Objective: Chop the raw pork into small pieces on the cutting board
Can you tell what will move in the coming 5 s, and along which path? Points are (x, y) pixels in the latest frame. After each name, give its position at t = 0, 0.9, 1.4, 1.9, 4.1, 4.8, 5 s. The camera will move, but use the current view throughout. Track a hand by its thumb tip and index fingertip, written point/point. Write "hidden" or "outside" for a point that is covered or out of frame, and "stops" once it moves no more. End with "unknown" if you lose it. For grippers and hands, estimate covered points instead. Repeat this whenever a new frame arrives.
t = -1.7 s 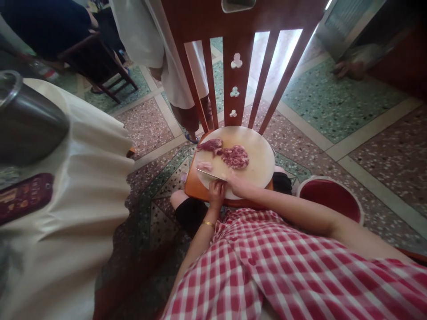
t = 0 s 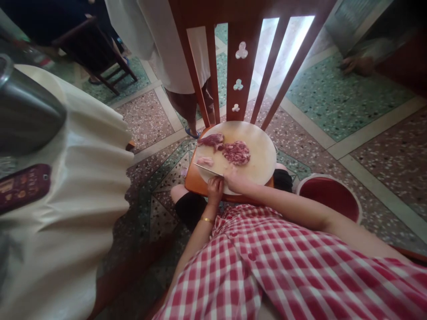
kitchen knife: (212, 172) (214, 174) (228, 179) hidden (217, 175) (220, 173) (213, 169)
right hand: (230, 181)/(226, 178) (234, 182)/(228, 178) (246, 186)/(245, 187) unknown

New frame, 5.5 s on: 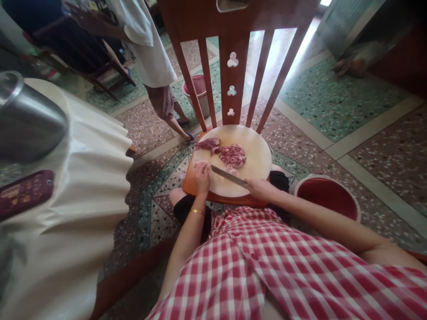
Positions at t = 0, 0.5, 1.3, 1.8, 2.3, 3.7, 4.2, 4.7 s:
kitchen knife: (231, 177) (236, 166) (231, 174) (213, 165) (230, 171) (231, 172) (222, 169) (218, 166)
pale strip of pork fat: (201, 165) (209, 164) (226, 173) (224, 171) (226, 172) (227, 173) hidden hidden
left hand: (205, 168)/(208, 164) (212, 165)/(213, 166) (231, 179)/(231, 176) stops
right hand: (244, 185)/(246, 187) (249, 174)/(250, 174) (249, 183)/(248, 182) (232, 173)/(228, 169) (248, 181)/(247, 181) (249, 182)/(248, 182) (242, 179)/(238, 178) (235, 174)/(230, 168)

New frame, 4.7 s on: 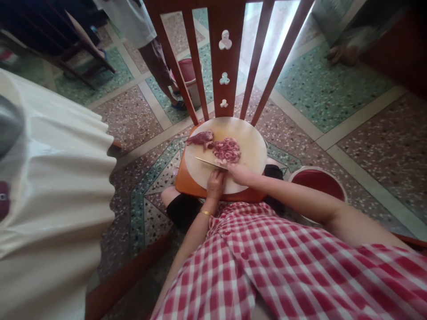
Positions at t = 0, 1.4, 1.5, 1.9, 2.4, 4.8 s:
kitchen knife: (211, 164) (212, 169) (225, 167) (225, 172) (226, 171) hidden
right hand: (230, 171)/(224, 165) (230, 174)/(225, 170) (240, 174)/(238, 173) (245, 181)/(243, 182) (241, 179)/(240, 179) unknown

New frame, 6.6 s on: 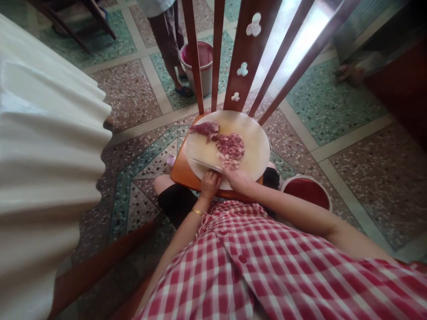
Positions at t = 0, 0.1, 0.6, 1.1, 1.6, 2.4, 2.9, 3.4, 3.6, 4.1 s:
kitchen knife: (207, 165) (225, 172) (222, 171) (212, 166) (223, 169) (225, 175) (225, 169) (224, 174) (224, 175) (229, 159)
right hand: (230, 177)/(226, 174) (239, 182)/(237, 179) (240, 183)/(241, 184) (231, 178)/(230, 177) (238, 181)/(239, 181) (240, 186)/(239, 185) (241, 183)/(240, 183) unknown

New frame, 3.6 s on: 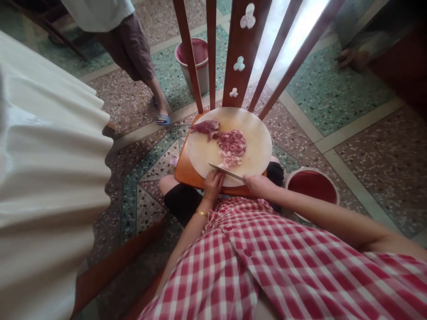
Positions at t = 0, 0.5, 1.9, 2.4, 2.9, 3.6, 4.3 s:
kitchen knife: (228, 172) (231, 156) (220, 169) (225, 168) (220, 168) (214, 168) hidden
left hand: (223, 177)/(223, 175) (225, 171)/(227, 165) (223, 174)/(223, 174) (224, 176)/(225, 173) (223, 175)/(223, 173) stops
right hand: (242, 182)/(241, 182) (244, 168)/(244, 167) (236, 178)/(233, 177) (248, 180)/(245, 180) unknown

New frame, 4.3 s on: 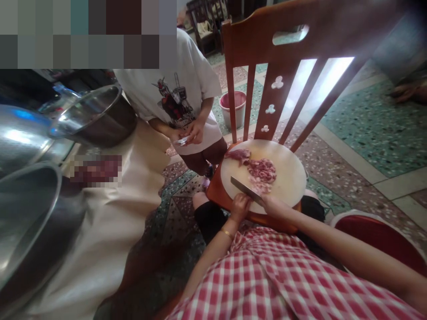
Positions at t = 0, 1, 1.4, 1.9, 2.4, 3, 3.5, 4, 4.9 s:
kitchen knife: hidden (266, 197) (263, 180) (267, 181) (263, 190) (255, 195) (257, 194) (252, 192) (243, 187)
small dark red pork piece: (244, 162) (244, 162) (244, 162) (243, 167) (250, 195) (248, 195) stops
left hand: (251, 201)/(252, 201) (241, 189)/(243, 187) (233, 174)/(236, 172) (241, 167)/(243, 166) (248, 202)/(250, 196) (252, 200)/(254, 195) stops

